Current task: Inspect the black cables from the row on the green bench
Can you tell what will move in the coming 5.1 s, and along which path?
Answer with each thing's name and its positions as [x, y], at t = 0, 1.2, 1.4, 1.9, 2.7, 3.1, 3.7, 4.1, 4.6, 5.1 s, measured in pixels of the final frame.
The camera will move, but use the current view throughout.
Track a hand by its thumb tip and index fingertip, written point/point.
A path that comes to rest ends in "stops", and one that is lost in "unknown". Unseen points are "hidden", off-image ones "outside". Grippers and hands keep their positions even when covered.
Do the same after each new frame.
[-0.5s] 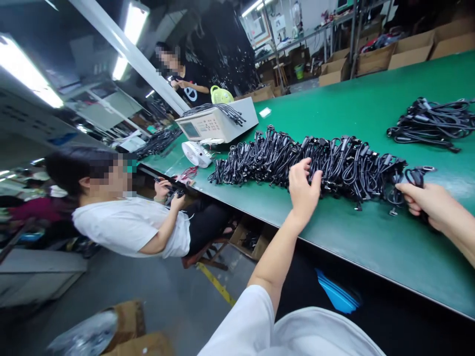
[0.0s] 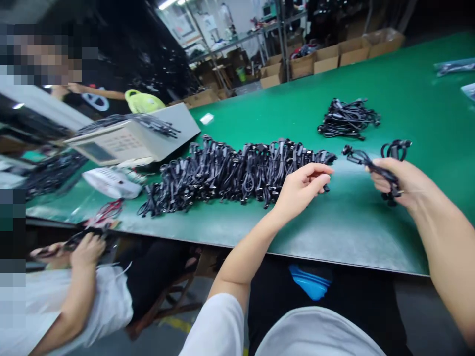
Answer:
bunch of coiled black cables: hidden [344, 197] [343, 199] [340, 197] [377, 167] [378, 169] [367, 178] [363, 183] [375, 178] [375, 181]
left hand: [328, 179]/[330, 177] [327, 183]/[314, 177] [330, 183]/[315, 184] [324, 180]/[320, 179] [351, 213]/[345, 214] [349, 214]/[350, 218] [350, 218]/[348, 224] [350, 213]/[344, 222] [337, 194]/[331, 184] [325, 185]/[326, 181]

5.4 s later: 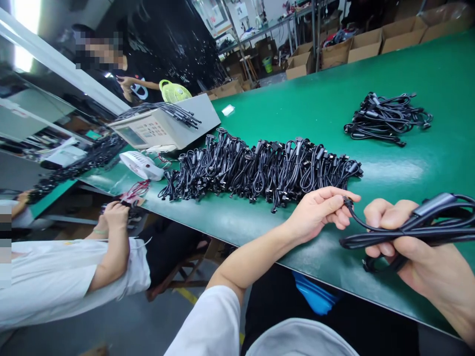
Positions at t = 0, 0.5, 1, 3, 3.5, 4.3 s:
bunch of coiled black cables: [416, 229] [415, 226] [472, 202] hidden hidden hidden
bunch of coiled black cables: hidden hidden hidden [370, 201] [373, 216] [368, 214]
left hand: [346, 196]/[356, 199] [352, 202]/[358, 207] [371, 220]/[363, 205] [369, 206]/[358, 199] [360, 205]/[329, 196] [353, 198]/[328, 190]
right hand: [394, 238]/[387, 230] [398, 230]/[390, 221] [446, 190]/[425, 205] [346, 205]/[345, 203] [359, 222]/[365, 216] [348, 229]/[357, 223]

